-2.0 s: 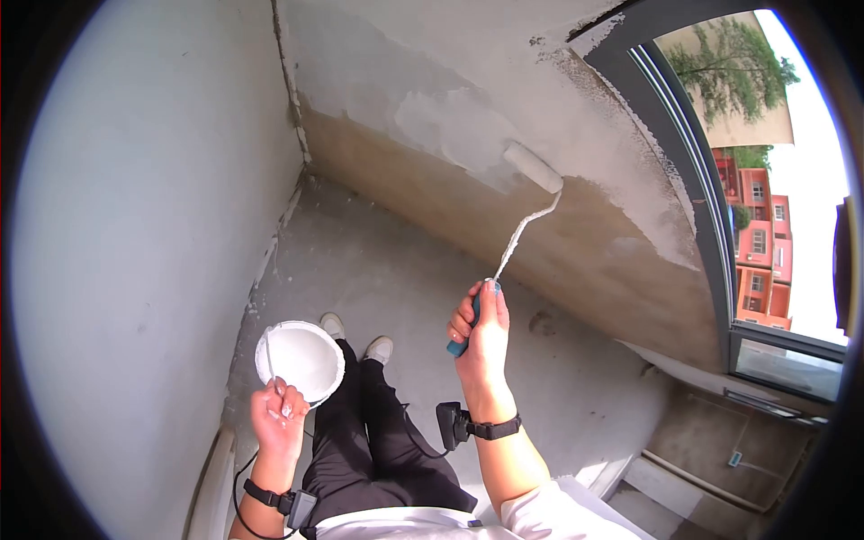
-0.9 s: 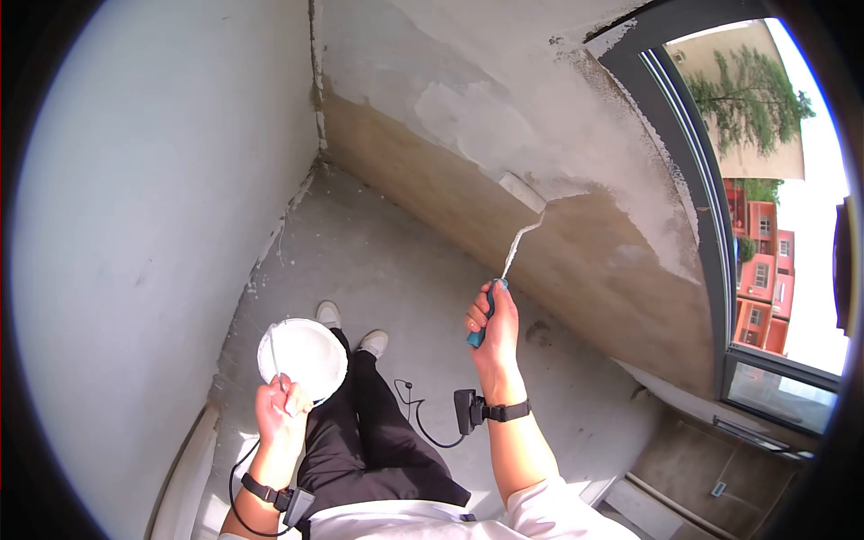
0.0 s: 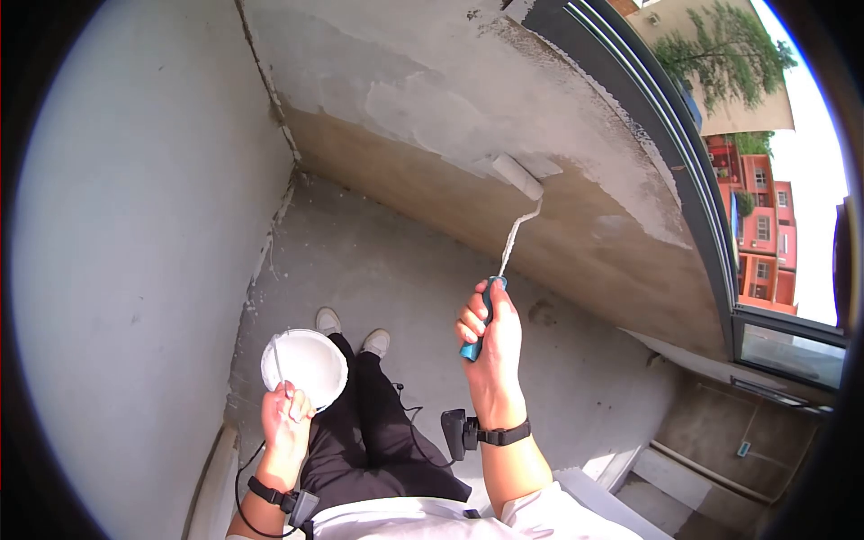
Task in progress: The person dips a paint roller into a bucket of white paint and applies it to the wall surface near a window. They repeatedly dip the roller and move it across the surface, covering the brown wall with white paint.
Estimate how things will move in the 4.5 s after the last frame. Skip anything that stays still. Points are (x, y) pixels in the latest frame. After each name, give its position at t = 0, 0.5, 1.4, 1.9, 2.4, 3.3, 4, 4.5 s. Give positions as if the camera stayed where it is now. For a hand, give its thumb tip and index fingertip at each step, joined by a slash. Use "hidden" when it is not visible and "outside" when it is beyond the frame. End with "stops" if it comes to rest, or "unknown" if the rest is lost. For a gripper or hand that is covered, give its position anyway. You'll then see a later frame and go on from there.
paint roller with blue handle: (513, 232) (481, 229) (512, 240) (538, 250) (593, 262) (535, 259) (544, 272) (547, 253)
small white paint bucket: (304, 369) (299, 362) (301, 357) (300, 357) (330, 370) (363, 382) (379, 379) (382, 385)
left hand: (281, 387)/(289, 398) (279, 382)/(286, 392) (275, 373)/(282, 385) (275, 371)/(281, 382) (297, 375)/(305, 388) (331, 386)/(331, 399) (346, 387)/(348, 399) (349, 391)/(351, 403)
right hand: (499, 280)/(482, 290) (477, 266)/(463, 275) (502, 285)/(489, 298) (521, 298)/(507, 310) (566, 318)/(546, 333) (512, 310)/(499, 322) (525, 311)/(511, 325) (526, 302)/(514, 315)

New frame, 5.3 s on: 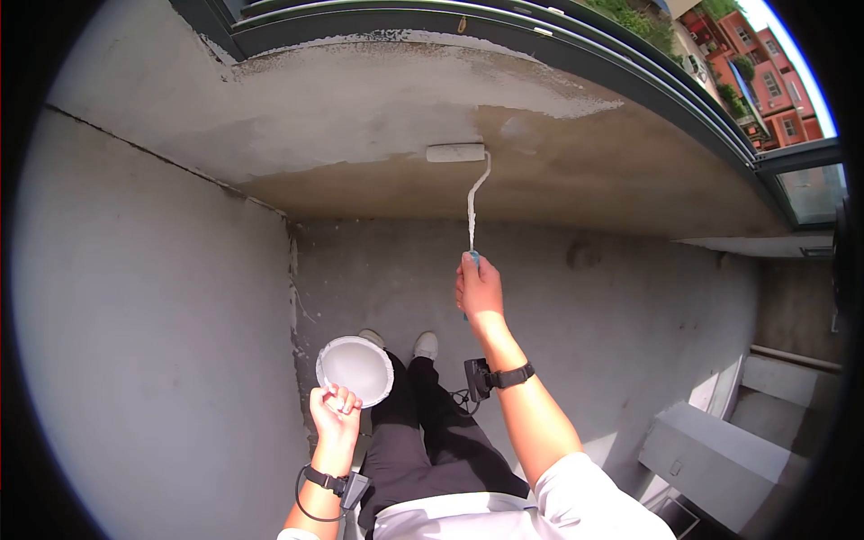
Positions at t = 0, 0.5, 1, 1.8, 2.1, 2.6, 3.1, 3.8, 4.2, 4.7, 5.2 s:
paint roller with blue handle: (471, 208) (472, 194) (497, 185) (537, 213) (528, 250) (417, 209) (269, 174) (438, 162) (483, 174) (277, 174) (313, 158)
small white paint bucket: (355, 371) (339, 383) (333, 396) (290, 441) (282, 452) (291, 451) (274, 439) (255, 402) (270, 420) (279, 441) (283, 441)
left hand: (326, 386)/(332, 394) (312, 396)/(319, 404) (307, 407)/(312, 415) (249, 430)/(261, 441) (236, 446)/(253, 456) (261, 450)/(275, 460) (255, 438)/(265, 448) (237, 404)/(246, 415) (252, 420)/(261, 430) (265, 449)/(274, 457) (267, 444)/(277, 453)
right hand: (467, 254)/(463, 273) (464, 244)/(456, 264) (487, 241)/(479, 263) (531, 264)/(528, 285) (552, 301)/(556, 297) (467, 257)/(484, 247) (309, 203)/(332, 189) (470, 219)/(493, 220) (506, 237)/(526, 236) (312, 200)/(338, 191) (348, 187)/(374, 177)

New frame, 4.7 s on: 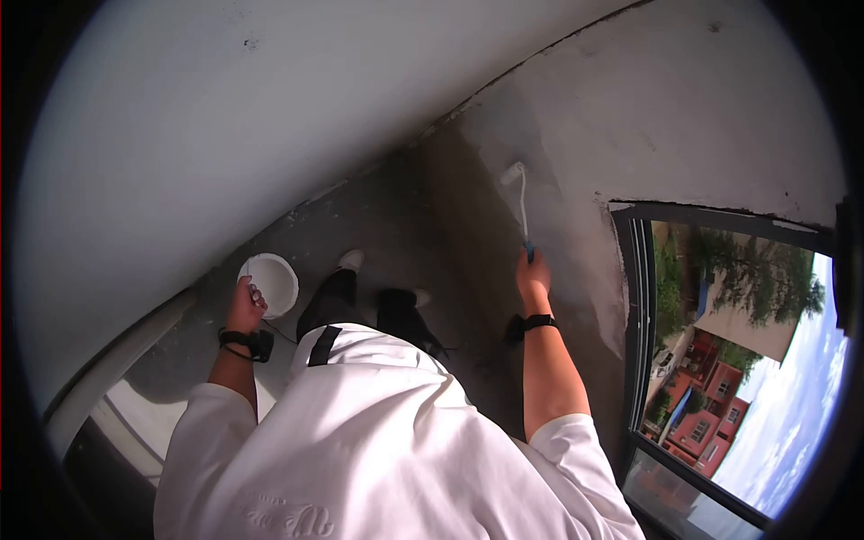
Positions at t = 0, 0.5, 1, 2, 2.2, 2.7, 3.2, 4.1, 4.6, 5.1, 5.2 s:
paint roller with blue handle: (522, 207) (538, 227) (567, 324) (506, 194) (510, 198) (541, 283) (549, 306) (539, 239) (567, 342) (544, 252) (538, 226)
small white paint bucket: (269, 285) (271, 288) (289, 256) (274, 288) (272, 291) (286, 268) (302, 261) (280, 277) (309, 252) (302, 260) (295, 264)
left hand: (248, 276)/(249, 290) (253, 274)/(253, 289) (269, 243)/(267, 258) (252, 278)/(253, 293) (249, 281)/(251, 296) (263, 258)/(263, 273) (281, 247)/(279, 262) (260, 263)/(260, 277) (287, 237)/(286, 250) (280, 245)/(278, 259) (273, 250)/(272, 265)
right hand: (522, 246)/(528, 255) (536, 264)/(542, 271) (557, 357)/(557, 364) (509, 228)/(515, 234) (516, 235)/(523, 242) (542, 320)/(546, 325) (543, 339)/(546, 348) (538, 277)/(540, 286) (555, 372)/(555, 378) (540, 291)/(543, 301) (536, 265)/(539, 275)

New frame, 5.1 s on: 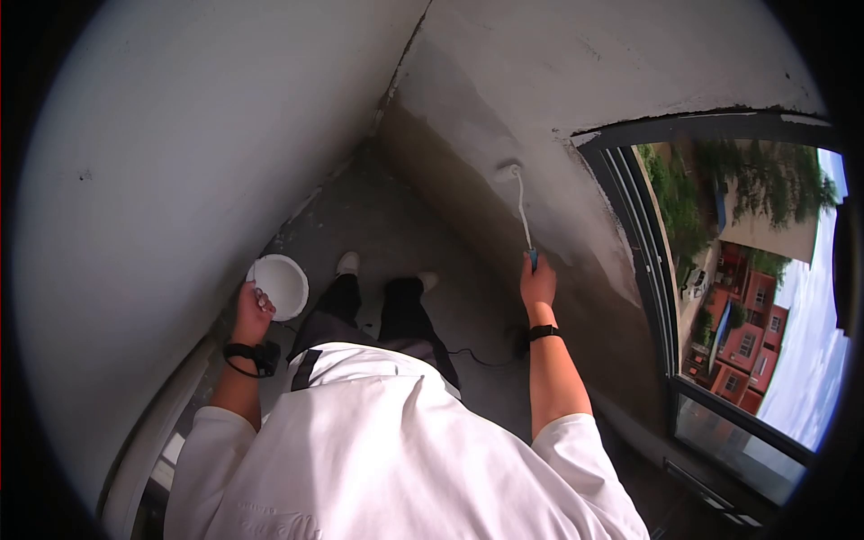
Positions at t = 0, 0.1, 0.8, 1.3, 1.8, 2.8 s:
paint roller with blue handle: (521, 209) (504, 183) (519, 217) (578, 307) (534, 213) (593, 296)
small white paint bucket: (277, 288) (272, 293) (264, 310) (292, 313) (278, 327) (267, 295)
left hand: (252, 280)/(255, 294) (248, 286)/(252, 300) (245, 304)/(247, 317) (262, 306)/(266, 320) (250, 319)/(258, 332) (239, 288)/(245, 301)
right hand: (527, 254)/(534, 263) (513, 228)/(521, 237) (531, 256)/(539, 261) (578, 344)/(582, 349) (541, 261)/(546, 266) (591, 338)/(593, 346)

